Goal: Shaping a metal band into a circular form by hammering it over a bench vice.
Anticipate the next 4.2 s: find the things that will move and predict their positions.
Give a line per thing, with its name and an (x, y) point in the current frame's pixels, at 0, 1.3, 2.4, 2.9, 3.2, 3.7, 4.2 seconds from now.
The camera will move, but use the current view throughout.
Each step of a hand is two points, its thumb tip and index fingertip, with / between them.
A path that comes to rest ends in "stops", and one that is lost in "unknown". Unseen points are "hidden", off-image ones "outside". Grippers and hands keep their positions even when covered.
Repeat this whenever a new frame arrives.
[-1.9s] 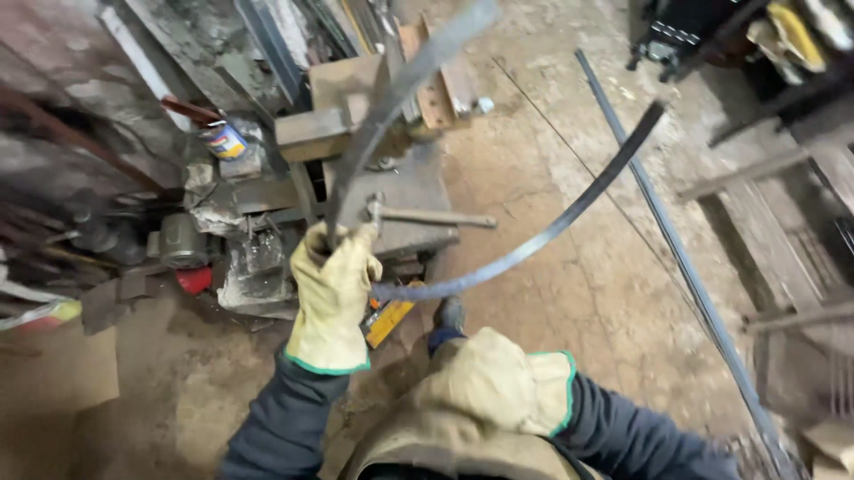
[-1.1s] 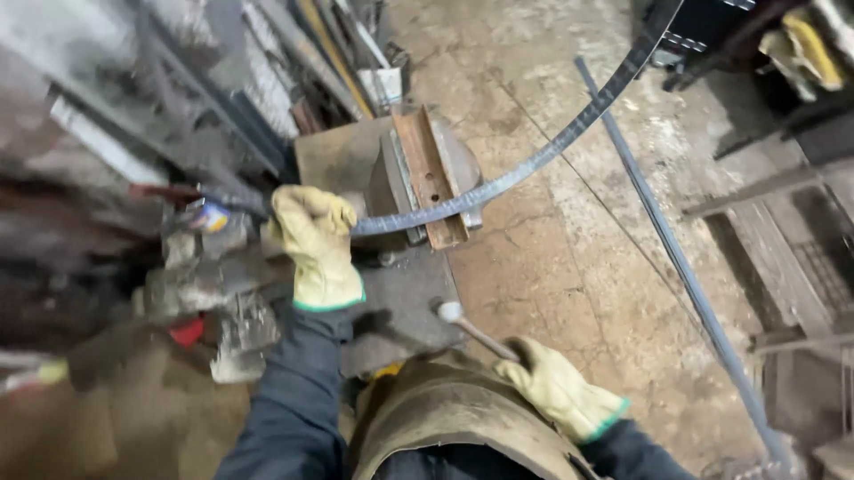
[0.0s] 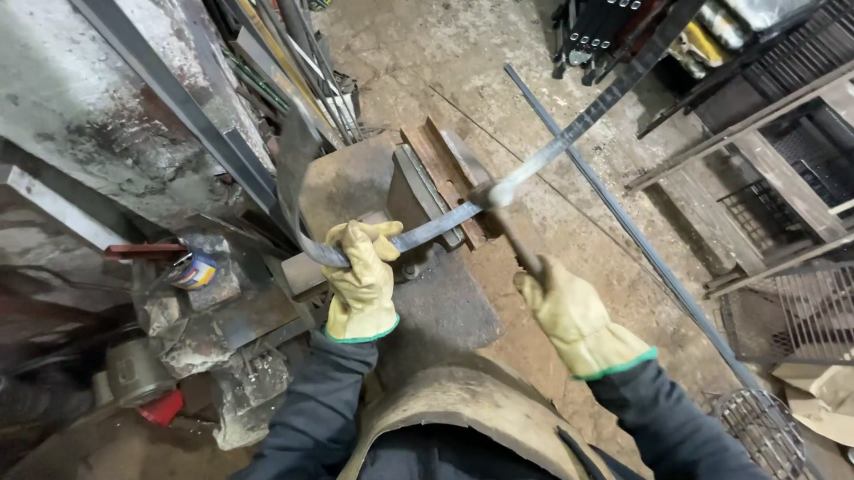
curved flat metal band: (407, 240) (379, 252) (367, 256) (355, 253) (355, 256) (312, 261) (308, 264)
wooden-handled ball-peen hammer: (515, 236) (514, 234) (524, 232) (538, 229) (507, 247) (508, 240) (533, 229)
left hand: (351, 225)/(369, 232) (333, 226)/(349, 234) (327, 219)/(336, 234) (319, 211)/(325, 225) (316, 219)/(328, 233) (377, 222)/(388, 228) (383, 225)/(389, 230)
right hand: (524, 274)/(526, 265) (528, 271)/(529, 266) (529, 276)/(530, 273) (532, 273)/(531, 267) (516, 289)/(526, 282) (514, 288)/(525, 287) (534, 281)/(535, 272)

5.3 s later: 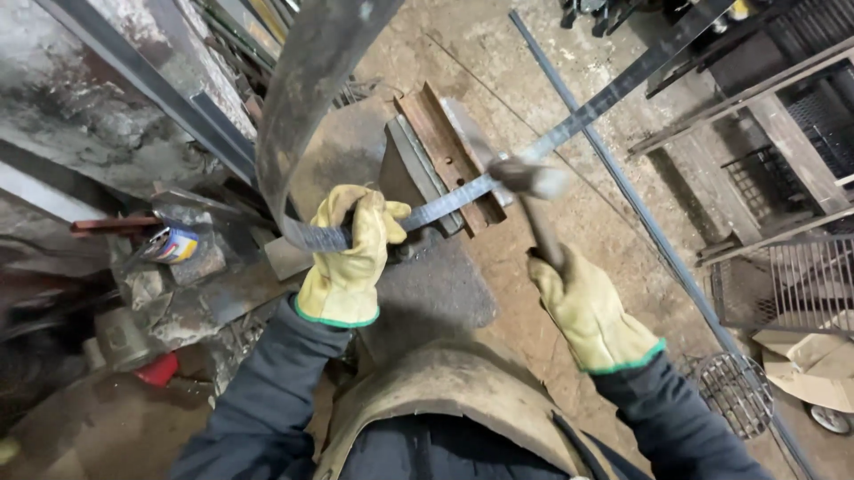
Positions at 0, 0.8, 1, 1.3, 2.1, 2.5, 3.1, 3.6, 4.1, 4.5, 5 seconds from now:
curved flat metal band: (300, 235) (283, 228) (278, 221) (276, 216) (273, 202) (272, 192) (283, 199) (322, 202) (333, 189) (324, 182) (342, 180)
wooden-handled ball-peen hammer: (538, 220) (529, 215) (528, 218) (533, 221) (521, 218) (538, 211) (507, 234) (542, 224) (532, 216) (553, 215) (524, 228)
left hand: (370, 195)/(376, 199) (356, 192)/(359, 198) (352, 191)/(355, 198) (351, 189)/(355, 200) (347, 184)/(353, 195) (348, 186)/(349, 198) (395, 218)/(393, 209) (402, 199)/(403, 216) (394, 193)/(396, 215) stops
right hand: (532, 261)/(536, 262) (533, 262)/(535, 259) (529, 259)/(535, 254) (532, 261)/(537, 256) (531, 265)/(530, 271) (533, 270)/(529, 266) (513, 276)/(521, 274) (538, 266)/(538, 270) (540, 266)/(533, 266) (541, 263)/(539, 267) (533, 272)/(532, 271)

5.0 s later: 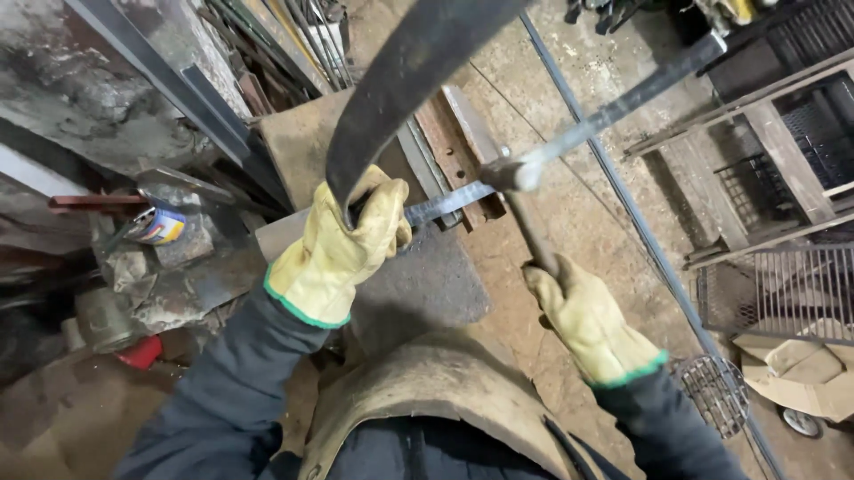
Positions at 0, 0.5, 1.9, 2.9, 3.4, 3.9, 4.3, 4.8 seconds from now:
curved flat metal band: (343, 167) (332, 154) (345, 154) (373, 177) (358, 164) (374, 181) (378, 175) (344, 164)
wooden-handled ball-peen hammer: (527, 223) (553, 217) (510, 228) (536, 221) (558, 226) (532, 225) (541, 217) (545, 224)
left hand: (397, 186)/(395, 207) (388, 179)/(391, 209) (378, 196)/(390, 197) (405, 194)/(408, 217) (390, 193)/(393, 224) (395, 195)/(392, 215) (390, 198)/(386, 218) (376, 188)/(373, 213)
right hand: (534, 268)/(532, 266) (536, 268)/(535, 269) (514, 272)/(522, 275) (548, 268)/(536, 271) (550, 266)/(543, 274) (548, 269)/(536, 271) (543, 278)/(538, 275) (536, 270)/(534, 275)

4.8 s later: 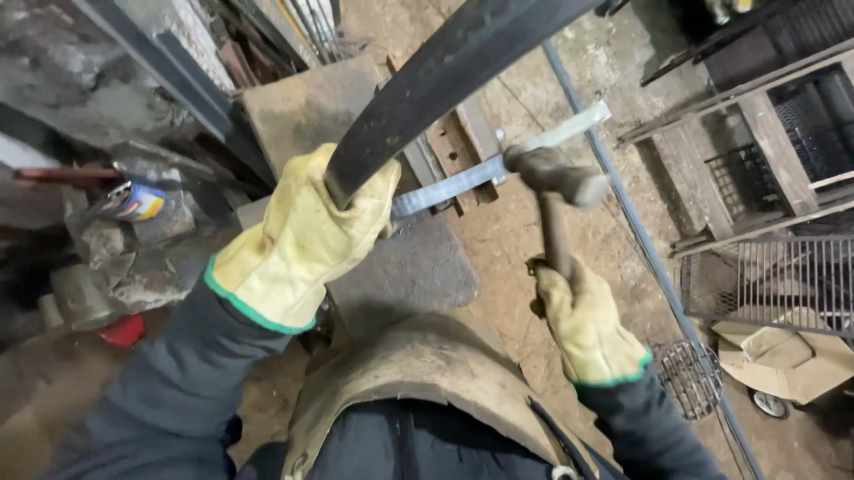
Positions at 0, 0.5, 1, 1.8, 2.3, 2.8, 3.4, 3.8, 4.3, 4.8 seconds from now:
curved flat metal band: (367, 147) (368, 116) (387, 149) (377, 144) (379, 146) (350, 138) (358, 139) (336, 140) (314, 132) outside
wooden-handled ball-peen hammer: (552, 223) (521, 216) (529, 222) (564, 205) (517, 225) (562, 204) (535, 219) (538, 215) (515, 227) (449, 281)
left hand: (399, 174)/(391, 200) (397, 187)/(400, 180) (393, 178)/(401, 194) (376, 175)/(385, 190) (378, 178)/(379, 193) (340, 185)/(365, 189) (353, 184)/(357, 202) (360, 176)/(350, 215) (349, 182)/(342, 200) (318, 147)/(322, 174)
right hand: (541, 268)/(537, 272) (523, 261)/(525, 269) (547, 270)/(535, 265) (546, 269)/(541, 266) (533, 271)/(531, 273) (542, 269)/(538, 269) (535, 278)/(534, 279) (533, 274)/(531, 278) (526, 272)/(526, 283) (484, 304)/(492, 288)

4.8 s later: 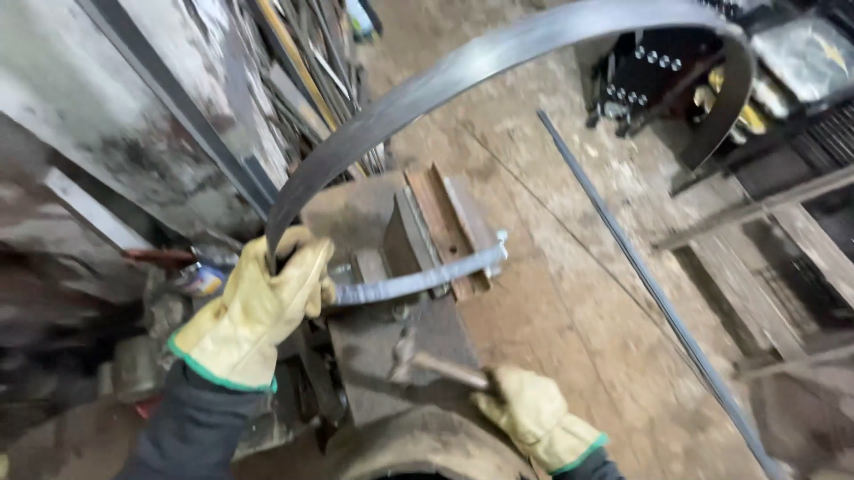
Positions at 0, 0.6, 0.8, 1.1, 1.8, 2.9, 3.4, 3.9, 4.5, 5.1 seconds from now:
curved flat metal band: (334, 153) (358, 230) (278, 228) (266, 382) outside (490, 479) outside outside outside outside
wooden-handled ball-peen hammer: (443, 367) (464, 384) (457, 405) (509, 334) stops
left hand: (325, 248)/(327, 267) (321, 268)/(323, 271) (297, 287)/(308, 299) (337, 399)/(361, 415) (315, 447)/(347, 449) (396, 360)/(409, 377) (424, 352)/(407, 366) (432, 348)/(422, 367) (406, 363)/(416, 386) (403, 367)/(415, 388)
right hand: (477, 392)/(486, 376) (468, 393)/(485, 371) (461, 407)/(484, 384) (494, 401)/(483, 378) (613, 403)/(584, 414) (596, 349)/(582, 358) (607, 365)/(595, 386) (618, 378)/(606, 398) (603, 358)/(585, 373) (605, 358)/(590, 379)

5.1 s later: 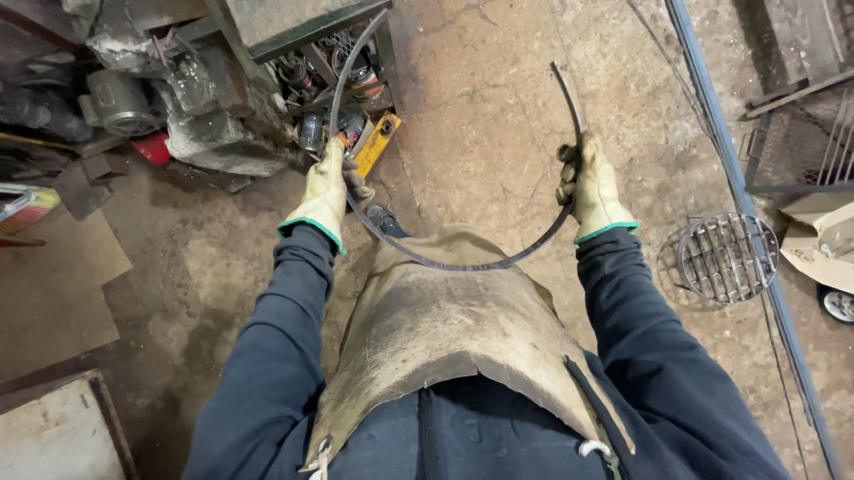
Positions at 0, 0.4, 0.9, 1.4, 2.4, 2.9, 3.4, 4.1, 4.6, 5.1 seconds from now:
curved flat metal band: (434, 264) (453, 256) (449, 254) (452, 257) (450, 258) (480, 263) (468, 174) (283, 147) (56, 28) outside
wooden-handled ball-peen hammer: outside outside outside outside outside outside outside outside (314, 126) (464, 146)
left hand: (330, 136)/(352, 164) (343, 138)/(365, 164) (341, 138)/(362, 164) (335, 139)/(358, 164) (327, 137)/(351, 162) (353, 102)/(380, 129) (473, 220)/(457, 200) outside/(71, 77) outside outside
right hand: (593, 129)/(567, 155) (616, 95)/(588, 120) (631, 94)/(588, 118) (632, 98)/(580, 125) (625, 98)/(578, 122) (750, 117)/(692, 145) (487, 170)/(497, 104) (432, 200)/(442, 155) (411, 137)/(427, 109) (502, 169)/(511, 153)

